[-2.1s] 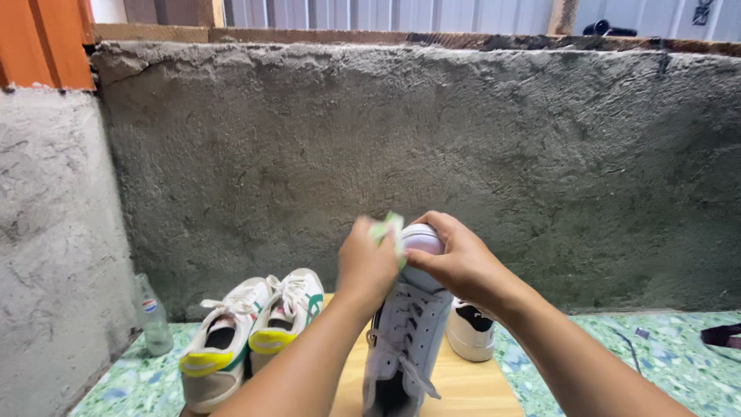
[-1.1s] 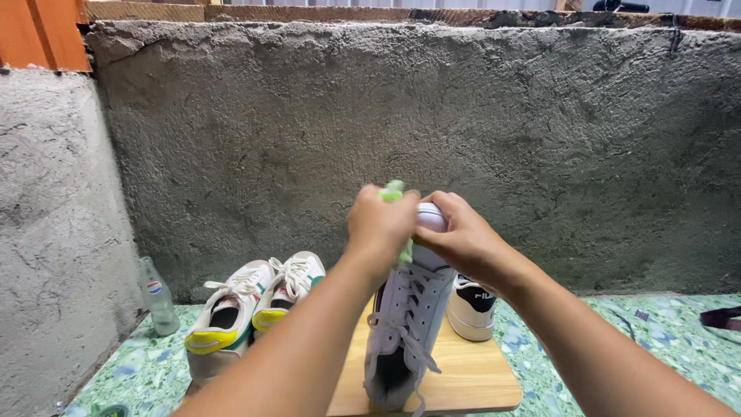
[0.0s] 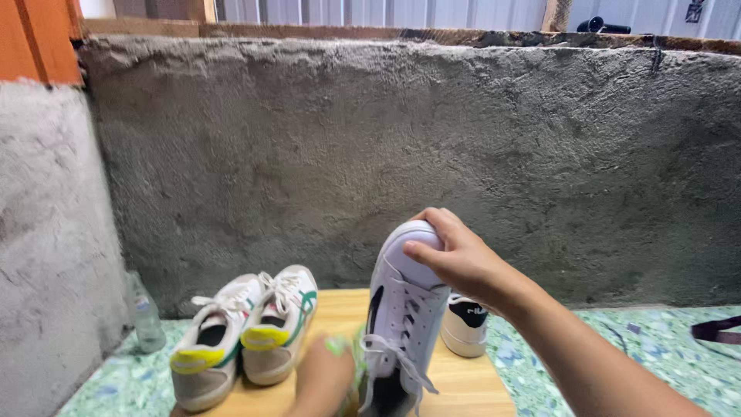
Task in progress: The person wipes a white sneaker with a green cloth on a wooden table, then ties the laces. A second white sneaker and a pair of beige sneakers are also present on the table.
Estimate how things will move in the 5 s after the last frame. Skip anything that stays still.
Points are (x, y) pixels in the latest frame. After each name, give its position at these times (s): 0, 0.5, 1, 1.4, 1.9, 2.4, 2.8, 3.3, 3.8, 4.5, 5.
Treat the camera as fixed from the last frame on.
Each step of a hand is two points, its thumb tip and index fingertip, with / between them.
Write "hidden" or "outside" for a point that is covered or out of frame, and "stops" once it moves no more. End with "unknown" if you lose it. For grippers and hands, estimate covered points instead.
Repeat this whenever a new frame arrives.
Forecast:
white Fila sneaker: (405, 319) (407, 303) (407, 296) (403, 300) (404, 299) (400, 298) (405, 294) (406, 299) (412, 308) (408, 307) (380, 318)
green patterned cloth: (346, 353) (367, 294) (367, 275) (371, 222) (377, 221) (356, 258) (356, 321) (369, 252) (378, 235) (363, 258) (379, 202)
left hand: (357, 334)/(345, 335) (373, 273)/(365, 281) (369, 272)/(360, 275) (382, 224)/(372, 230) (380, 212)/(373, 218) (353, 229)/(359, 243) (360, 297)/(363, 304) (374, 254)/(370, 259) (385, 239)/(379, 241) (373, 235)/(366, 244) (381, 220)/(369, 212)
right hand: (406, 247)/(409, 238) (409, 236)/(412, 233) (404, 233)/(408, 229) (392, 234)/(397, 229) (393, 232)/(398, 227) (394, 232)/(400, 229) (403, 226)/(409, 225) (407, 222)/(412, 224) (413, 229)/(409, 232) (406, 241)/(416, 236) (371, 259)/(377, 245)

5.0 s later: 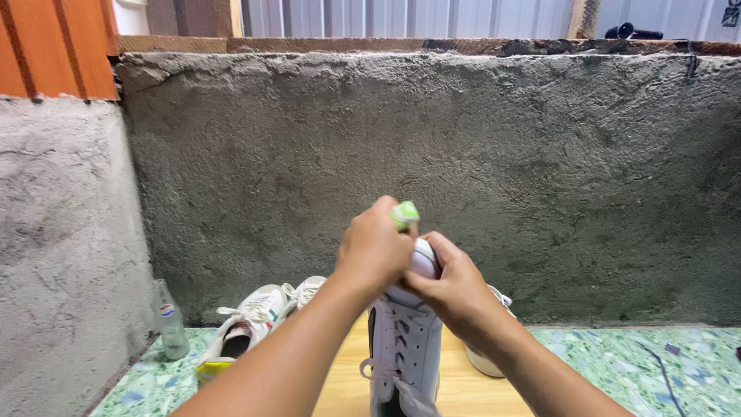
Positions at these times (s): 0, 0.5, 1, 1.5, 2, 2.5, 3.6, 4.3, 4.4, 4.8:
white Fila sneaker: (406, 336) (388, 351) (418, 337) (478, 344) (474, 337) (462, 333) (425, 364) (392, 378) (391, 378) (405, 369)
green patterned cloth: (404, 215) (402, 219) (401, 224) (415, 337) (410, 367) (393, 354) (333, 288) (278, 322) (270, 327) (270, 327)
left hand: (406, 235)/(393, 225) (417, 216)/(395, 208) (400, 198)/(375, 215) (424, 316)/(396, 312) (414, 366)/(398, 351) (403, 350)/(386, 343) (338, 301)/(317, 269) (311, 305)/(296, 284) (346, 300)/(347, 302) (390, 355)/(375, 346)
right hand: (397, 274)/(403, 260) (390, 278)/(395, 264) (414, 276)/(421, 257) (493, 279)/(503, 267) (484, 276)/(498, 262) (478, 266)/(491, 255) (444, 278)/(453, 287) (409, 322)/(407, 330) (419, 333)/(415, 339) (427, 352)/(427, 357)

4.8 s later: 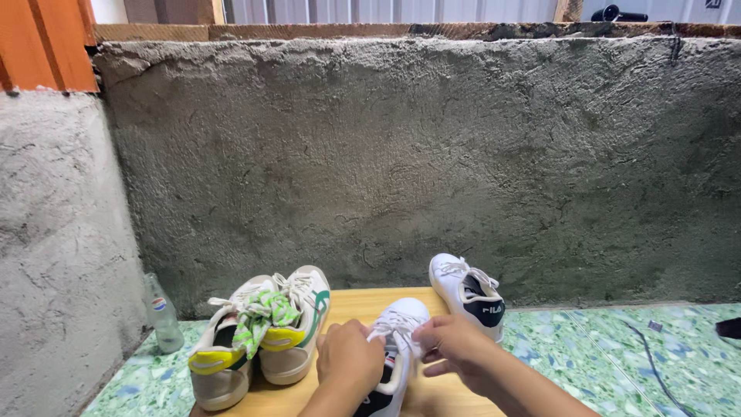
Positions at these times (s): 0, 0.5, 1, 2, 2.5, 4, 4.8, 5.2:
white Fila sneaker: (395, 353) (391, 356) (393, 362) (390, 357) (402, 364) (397, 372) (387, 378) (385, 382)
left hand: (380, 340)/(366, 332) (348, 323)/(343, 329) (283, 291)/(283, 288) (371, 332)/(356, 325) (378, 340)/(359, 321) (370, 345)/(368, 336) (358, 338)/(367, 335) (354, 334)/(364, 332)
right hand: (416, 336)/(417, 341) (452, 314)/(449, 305) (500, 239)/(486, 241) (382, 341)/(392, 333) (394, 343)/(404, 338) (403, 323)/(398, 322) (408, 326)/(405, 329) (392, 327)/(398, 333)

